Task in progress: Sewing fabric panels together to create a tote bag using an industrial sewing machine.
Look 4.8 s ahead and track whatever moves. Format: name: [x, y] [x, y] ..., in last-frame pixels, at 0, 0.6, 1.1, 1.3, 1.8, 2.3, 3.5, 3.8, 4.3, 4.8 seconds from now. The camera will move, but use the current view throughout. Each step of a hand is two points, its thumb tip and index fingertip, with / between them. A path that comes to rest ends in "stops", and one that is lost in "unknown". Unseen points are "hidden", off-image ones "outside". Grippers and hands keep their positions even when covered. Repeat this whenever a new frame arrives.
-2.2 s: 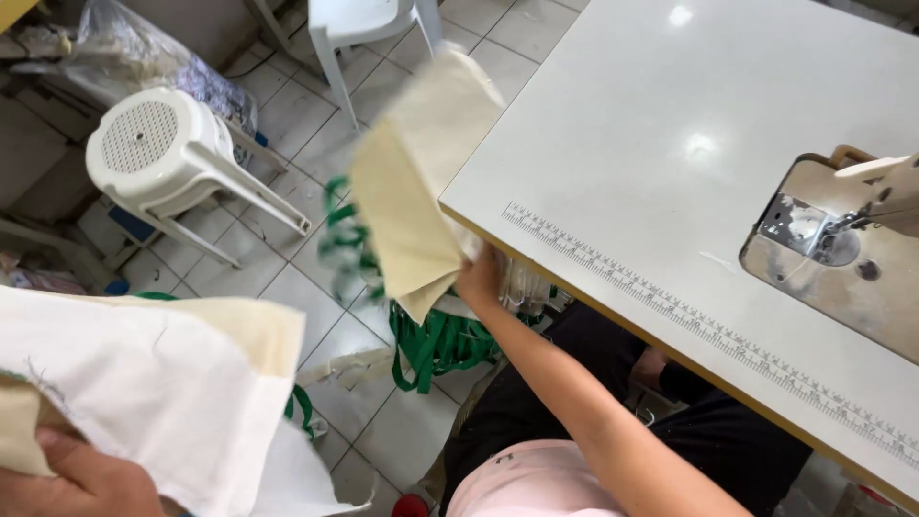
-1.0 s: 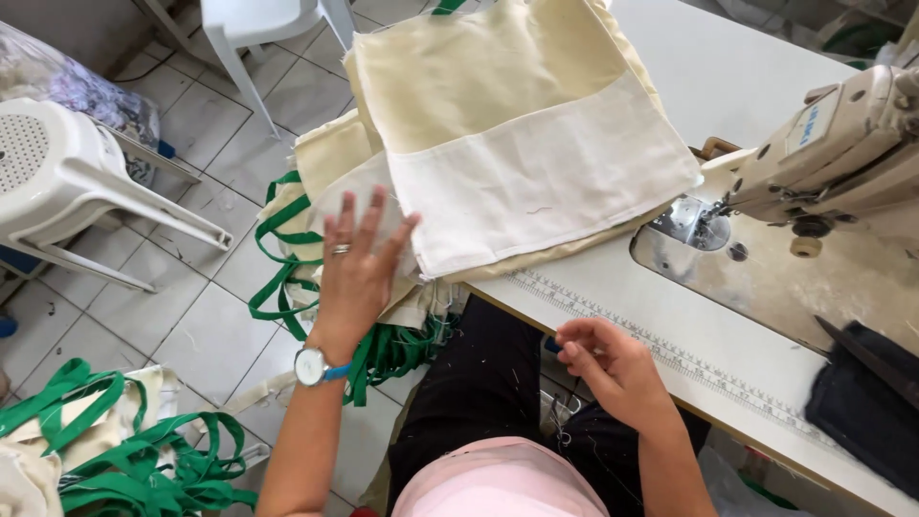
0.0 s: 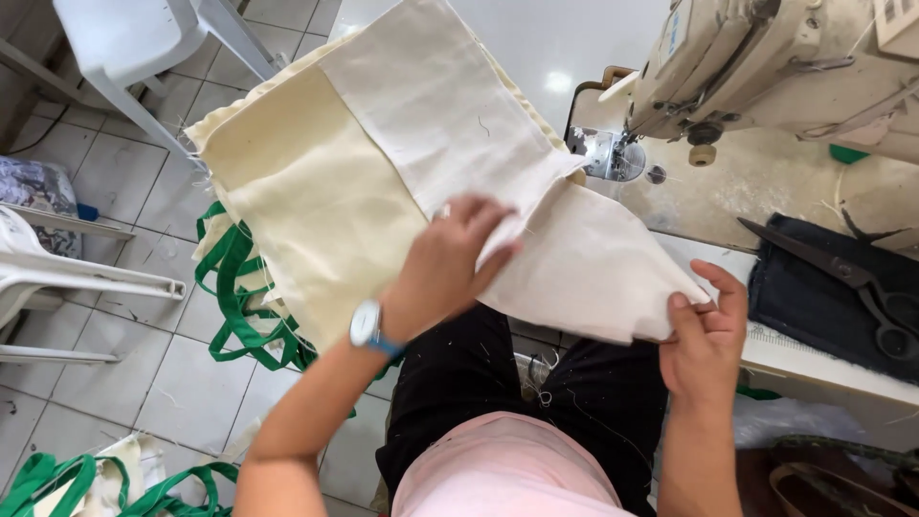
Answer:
cream and white tote bag: [402, 194] [393, 218] [415, 222] [415, 222] [421, 215] [437, 219] [406, 221] [406, 217] [409, 213] [424, 219]
left hand: [515, 250]/[514, 211] [526, 353]/[505, 252] [736, 283]/[748, 273] [723, 266]/[714, 261] [656, 198]/[697, 194] [639, 208]/[628, 218] [659, 255]/[651, 248] [658, 257]/[648, 251] [664, 255]/[654, 251] [674, 264]/[693, 248]
right hand: [676, 297]/[700, 271] [679, 274]/[738, 203] [679, 313]/[733, 289] [661, 315]/[735, 288] [705, 332]/[733, 323] [688, 317]/[694, 300] [618, 348]/[611, 352] [671, 346]/[703, 338] [650, 372]/[650, 368] [658, 276]/[657, 271]

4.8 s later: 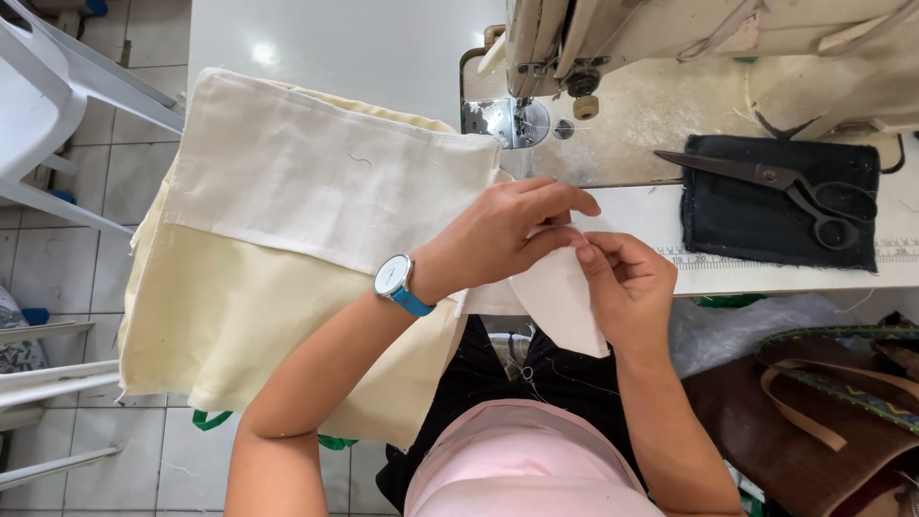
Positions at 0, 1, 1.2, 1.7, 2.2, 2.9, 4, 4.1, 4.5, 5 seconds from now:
cream and white tote bag: [316, 258] [323, 252] [326, 254] [333, 255] [317, 270] [248, 324] [265, 359] [266, 350] [296, 342] [301, 329]
left hand: [584, 234]/[596, 213] [564, 281]/[557, 264] [549, 289]/[538, 274] [582, 208]/[570, 204] [473, 214]/[483, 175] [409, 341]/[393, 307] [405, 332]/[392, 345] [402, 326]/[413, 322] [433, 321]/[447, 312] [453, 303]/[453, 287]
right hand: [580, 244]/[580, 238] [558, 273]/[555, 268] [549, 281]/[547, 280] [530, 306]/[525, 306] [533, 355]/[526, 358] [492, 353]/[492, 352] [454, 361]/[435, 336] [476, 368]/[446, 315] [468, 366]/[459, 348] [472, 324]/[471, 301]

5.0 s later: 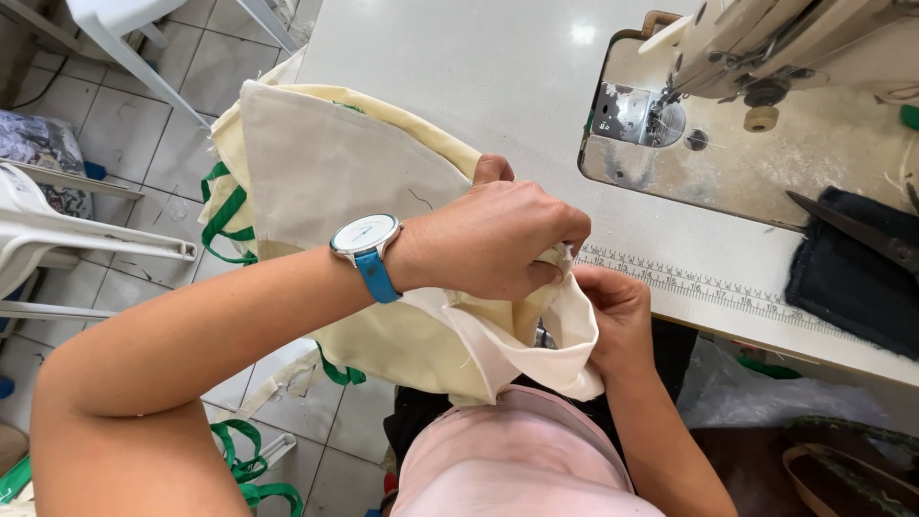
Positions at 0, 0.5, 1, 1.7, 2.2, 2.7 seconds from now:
cream and white tote bag: [388, 251] [405, 249] [413, 253] [437, 246] [443, 241] [446, 242]
left hand: [548, 272]/[552, 257] [559, 267]/[560, 269] [584, 266]/[587, 265] [598, 222]/[597, 209] [607, 229]/[603, 215] [623, 228]/[640, 189]
right hand: [550, 300]/[554, 277] [592, 295]/[583, 285] [584, 292]/[594, 280] [600, 256]/[624, 241] [606, 271]/[609, 255] [626, 260]/[618, 261]

